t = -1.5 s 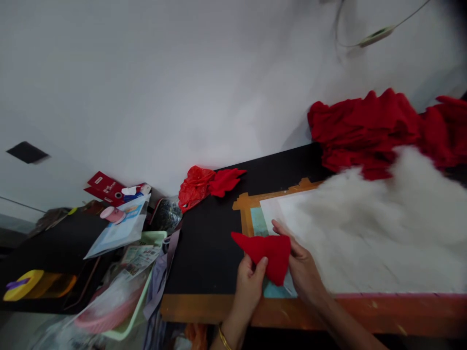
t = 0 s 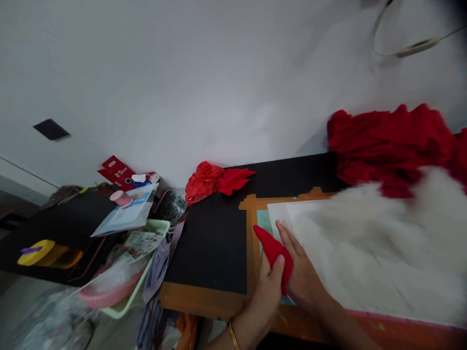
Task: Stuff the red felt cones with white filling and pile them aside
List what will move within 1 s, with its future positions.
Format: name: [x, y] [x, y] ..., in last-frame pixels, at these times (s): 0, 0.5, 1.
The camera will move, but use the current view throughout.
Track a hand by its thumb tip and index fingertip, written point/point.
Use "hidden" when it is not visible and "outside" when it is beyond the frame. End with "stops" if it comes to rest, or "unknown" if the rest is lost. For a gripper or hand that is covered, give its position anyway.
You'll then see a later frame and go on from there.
red felt cone: [275, 253] [253, 243] [262, 248]
left hand: [279, 254]/[269, 239] [242, 230]/[253, 229] [252, 238]/[259, 238]
right hand: [280, 254]/[280, 226] [294, 274]/[282, 258] [270, 269]/[263, 247]

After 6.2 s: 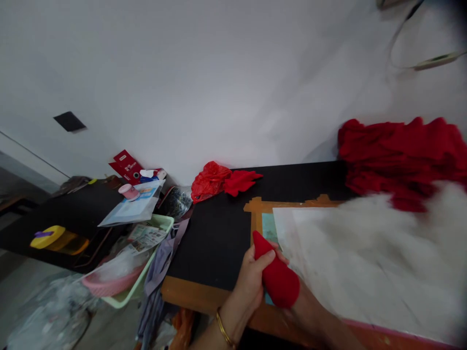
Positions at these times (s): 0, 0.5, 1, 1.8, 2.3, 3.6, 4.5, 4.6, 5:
red felt cone: [277, 274] [265, 262] [264, 253] [270, 253] [276, 255] [274, 255] [263, 249] [269, 250] [263, 250]
left hand: [275, 251]/[275, 247] [249, 232]/[253, 233] [261, 239]/[261, 236] [261, 238]/[264, 234] [277, 252]/[273, 243] [276, 253]/[274, 244] [259, 240]/[265, 241] [266, 243]/[271, 243] [260, 243]/[271, 245]
right hand: [270, 288]/[264, 261] [274, 287]/[259, 265] [287, 270]/[278, 260] [284, 270]/[270, 255] [280, 260]/[277, 257] [283, 260]/[276, 254] [285, 263]/[285, 235] [280, 266]/[280, 235] [289, 259]/[294, 240]

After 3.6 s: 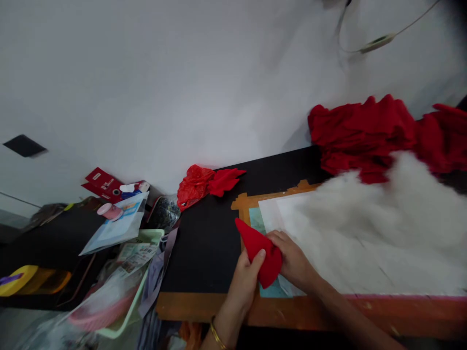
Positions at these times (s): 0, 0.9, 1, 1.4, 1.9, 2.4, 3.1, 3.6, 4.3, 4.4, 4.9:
red felt cone: [261, 251] [251, 247] [257, 247] [251, 247] [249, 245] [267, 255] [270, 255] [267, 253] [261, 252] [259, 254] [288, 286]
left hand: [262, 248]/[261, 239] [245, 239]/[252, 238] [253, 240]/[259, 239] [248, 241]/[259, 241] [257, 246]/[259, 241] [278, 260]/[278, 259] [270, 242]/[269, 238] [263, 244]/[263, 239] [270, 264]/[267, 247] [263, 266]/[264, 249] [275, 283]/[285, 276]
right hand: [271, 253]/[264, 249] [272, 256]/[270, 229] [269, 259]/[265, 230] [275, 252]/[278, 232] [272, 252]/[265, 249] [270, 251]/[277, 259] [279, 244]/[273, 236] [282, 221]/[266, 223] [285, 260]/[276, 261] [283, 258]/[276, 243] [282, 268]/[278, 273]

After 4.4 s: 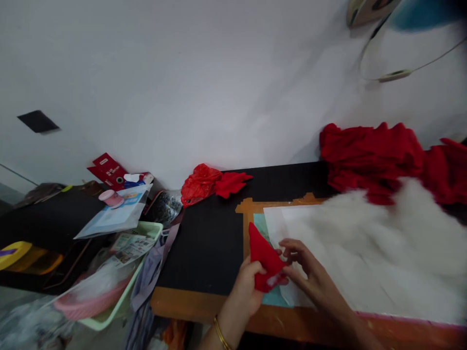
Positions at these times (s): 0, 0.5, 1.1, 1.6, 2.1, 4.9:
red felt cone: [265, 258] [295, 292] [296, 323] [282, 298] [268, 257] hidden
left hand: [269, 270]/[270, 253] [282, 288]/[290, 282] [298, 325]/[296, 314] [277, 286]/[287, 288] [275, 263]/[274, 255] [217, 214]/[222, 205]
right hand: [289, 264]/[282, 249] [291, 273]/[284, 278] [293, 309]/[288, 311] [313, 346]/[290, 325] [295, 291]/[276, 276] unknown

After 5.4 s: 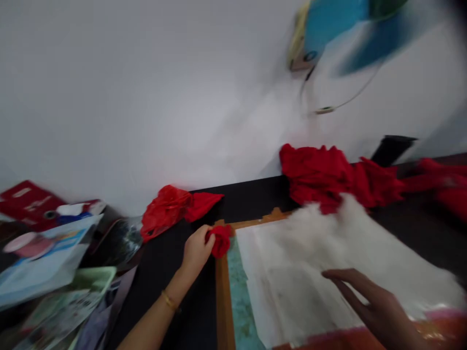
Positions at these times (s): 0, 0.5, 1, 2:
red felt cone: [220, 239] [245, 270] [242, 263] [249, 268]
tuft of white filling: hidden hidden [280, 272] [299, 295]
left hand: [211, 233]/[214, 232] [244, 283]/[243, 263] [275, 273]/[281, 273] [245, 300]/[253, 276]

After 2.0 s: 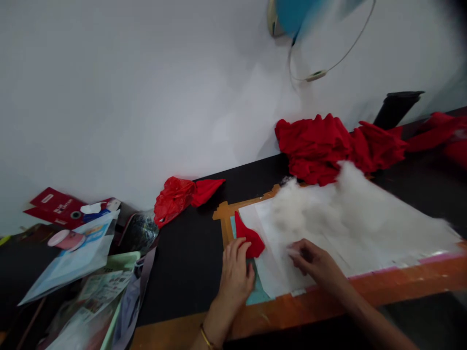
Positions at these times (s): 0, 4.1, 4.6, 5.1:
red felt cone: [249, 238] [263, 285] [268, 292] [274, 288]
left hand: [247, 264]/[253, 244] [244, 254]/[240, 248] [252, 259]/[254, 263] [250, 255]/[252, 252]
right hand: [287, 253]/[293, 256] [241, 274]/[231, 266] unknown

